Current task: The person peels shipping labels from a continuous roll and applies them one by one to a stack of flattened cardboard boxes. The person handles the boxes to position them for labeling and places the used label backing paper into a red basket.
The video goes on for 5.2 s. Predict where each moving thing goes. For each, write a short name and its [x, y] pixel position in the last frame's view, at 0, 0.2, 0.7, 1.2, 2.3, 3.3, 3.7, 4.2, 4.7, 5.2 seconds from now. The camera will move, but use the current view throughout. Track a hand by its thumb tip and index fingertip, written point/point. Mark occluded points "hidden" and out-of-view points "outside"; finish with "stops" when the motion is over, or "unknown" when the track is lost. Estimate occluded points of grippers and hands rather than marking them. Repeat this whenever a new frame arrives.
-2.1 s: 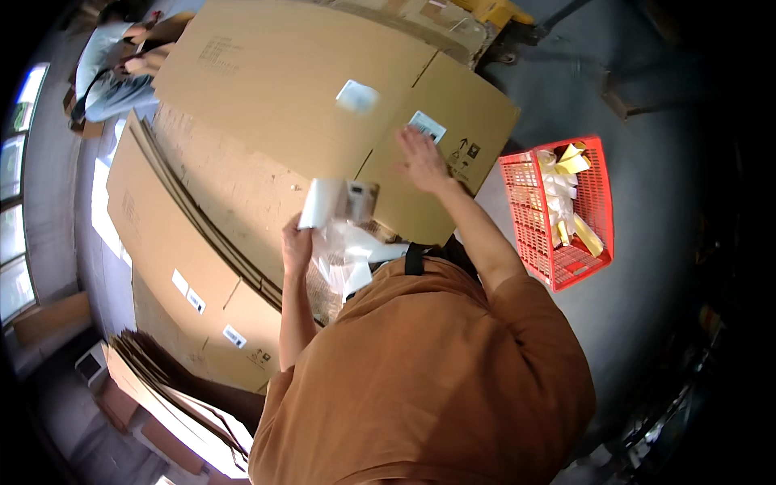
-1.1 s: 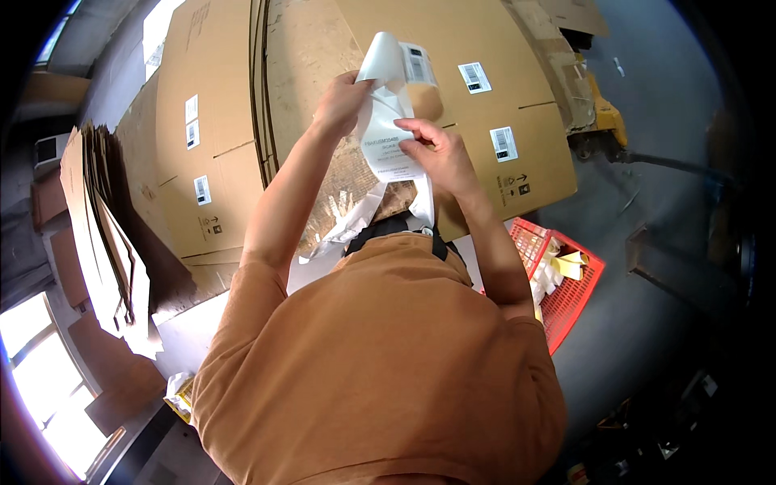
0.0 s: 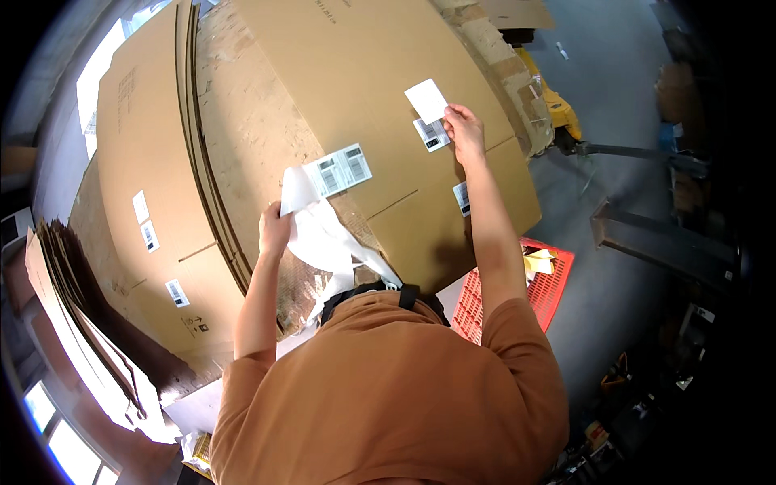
white label backing strip: [318, 228] [316, 233] [319, 228] [308, 229] [369, 339] [296, 412] [287, 433] [333, 369] [340, 305] [353, 256]
flattened cardboard box: [382, 103] [382, 103] [382, 103] [382, 103] [371, 112] [204, 185] [152, 202] stops
white text label: [426, 101] [413, 97] [412, 102] [406, 99] [382, 102] [175, 187] [144, 223] stops
barcode label: [353, 165] [354, 168] [355, 168] [350, 169] hidden [261, 388] [299, 442] [417, 384] [422, 337] [410, 257]
barcode label: [327, 176] [328, 180] [328, 181] [328, 182] hidden [265, 388] [301, 376] [381, 344] [417, 325] [432, 274]
left hand: [290, 211]/[290, 207] [289, 219]/[290, 219] [293, 212]/[294, 213] [287, 227]/[281, 222] [365, 322]/[366, 295] [281, 415]/[268, 398] [280, 432]/[277, 425] [322, 343]/[296, 317] [396, 299]/[396, 290] [375, 237]/[378, 227]
right hand: [444, 110]/[443, 108] [429, 103]/[430, 101] [426, 107]/[429, 106] [402, 114]/[417, 87] [501, 179]/[504, 179] [288, 236]/[291, 233] [269, 359]/[242, 335] [402, 340]/[373, 321] [425, 289]/[409, 276] [419, 221]/[422, 218]

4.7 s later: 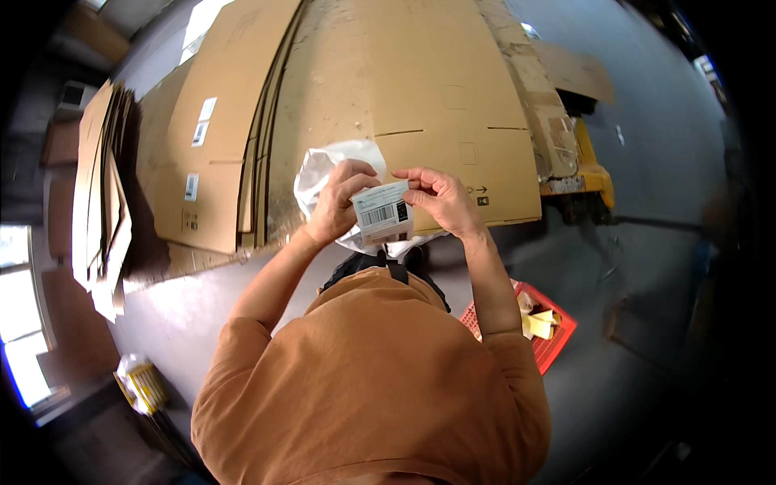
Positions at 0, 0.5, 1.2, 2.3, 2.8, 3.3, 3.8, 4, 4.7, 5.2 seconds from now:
white label backing strip: [327, 176] [358, 166] [359, 158] [362, 155] [365, 163] [369, 181] [364, 188] [363, 192] [367, 181] [370, 182]
barcode label: [383, 211] [401, 157] [453, 99] stops
barcode label: [387, 235] [416, 187] [376, 152] hidden [381, 140] [387, 146] [400, 152] [394, 165] [473, 152] [470, 159]
left hand: [377, 199]/[379, 187] [382, 163]/[388, 156] [346, 158]/[367, 146] [351, 153]/[370, 143] [358, 145]/[373, 133] [375, 145]/[385, 142] [368, 154]/[373, 159] [370, 156]/[374, 159] stops
right hand: [405, 195]/[395, 179] [421, 152]/[425, 151] [467, 121]/[467, 123] [467, 122]/[467, 124] [463, 128]/[472, 117] [410, 156]/[409, 139] [436, 172]/[438, 163] [428, 158]/[435, 140] [481, 171]/[480, 170] [479, 177]/[479, 178]

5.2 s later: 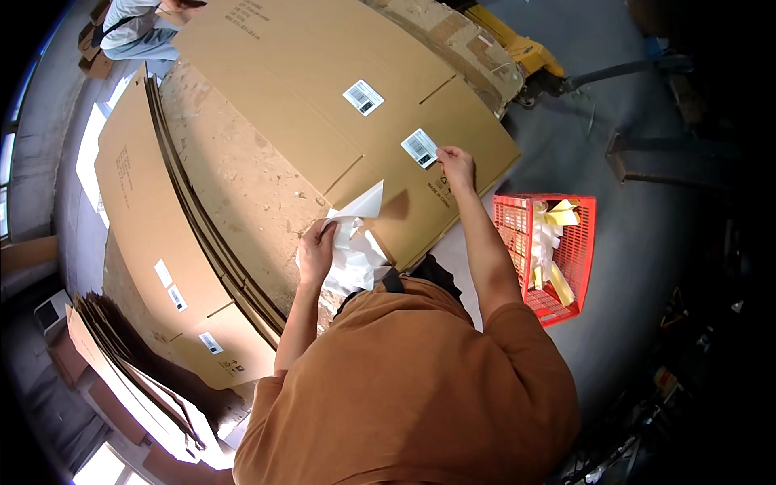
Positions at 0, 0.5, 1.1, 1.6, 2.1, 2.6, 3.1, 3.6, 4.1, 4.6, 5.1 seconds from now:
white label backing strip: [349, 242] [346, 248] [324, 236] [295, 255] [311, 274] [320, 249] [324, 228] [327, 232] [327, 238] stops
white text label: hidden hidden hidden hidden [367, 291] [366, 257] [357, 232] [374, 75] [346, 77] [340, 78] [336, 77]
left hand: [332, 226]/[334, 223] [323, 222]/[327, 220] [276, 221]/[283, 212] [222, 260]/[238, 228] [230, 244]/[254, 221] [258, 215]/[274, 208] [280, 204]/[291, 204] [277, 219]/[280, 220] [279, 219]/[285, 223] stops
right hand: [438, 151]/[438, 152] [433, 151]/[444, 148] [410, 198]/[418, 167] [376, 228]/[372, 189] [366, 249]/[339, 237] [369, 231]/[357, 226] [364, 203]/[361, 201] [379, 82]/[380, 83] [366, 79]/[368, 79] [365, 80]/[368, 80] [353, 81]/[364, 63]

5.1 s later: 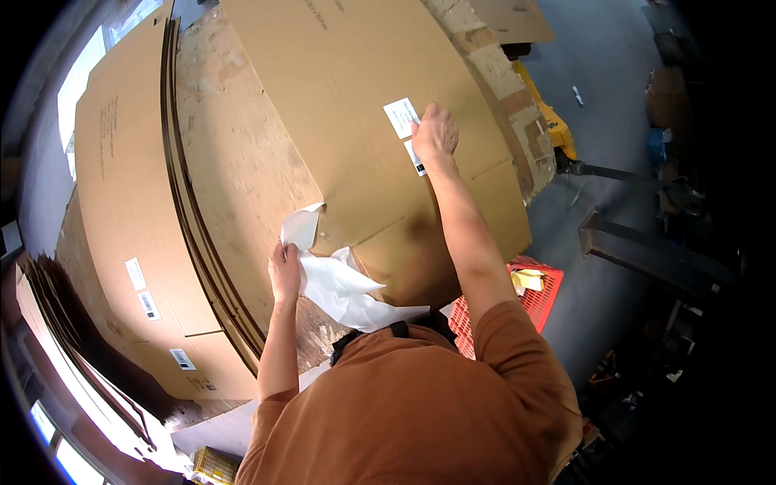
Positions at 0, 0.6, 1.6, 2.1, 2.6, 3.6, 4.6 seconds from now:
white label backing strip: [332, 281] [341, 282] [374, 437] [418, 439] [433, 414] [584, 407] [502, 335]
left hand: [292, 245]/[291, 251] [299, 253]/[297, 251] [299, 452]/[294, 444] [446, 445]/[409, 425] [419, 434]/[418, 425] [566, 404]/[568, 394] [447, 388]/[442, 387]
right hand: [409, 123]/[426, 107] [405, 196]/[437, 167] [414, 437]/[393, 431] [409, 450]/[404, 450] [480, 440]/[476, 432] [589, 417]/[602, 409] [508, 330]/[513, 319]

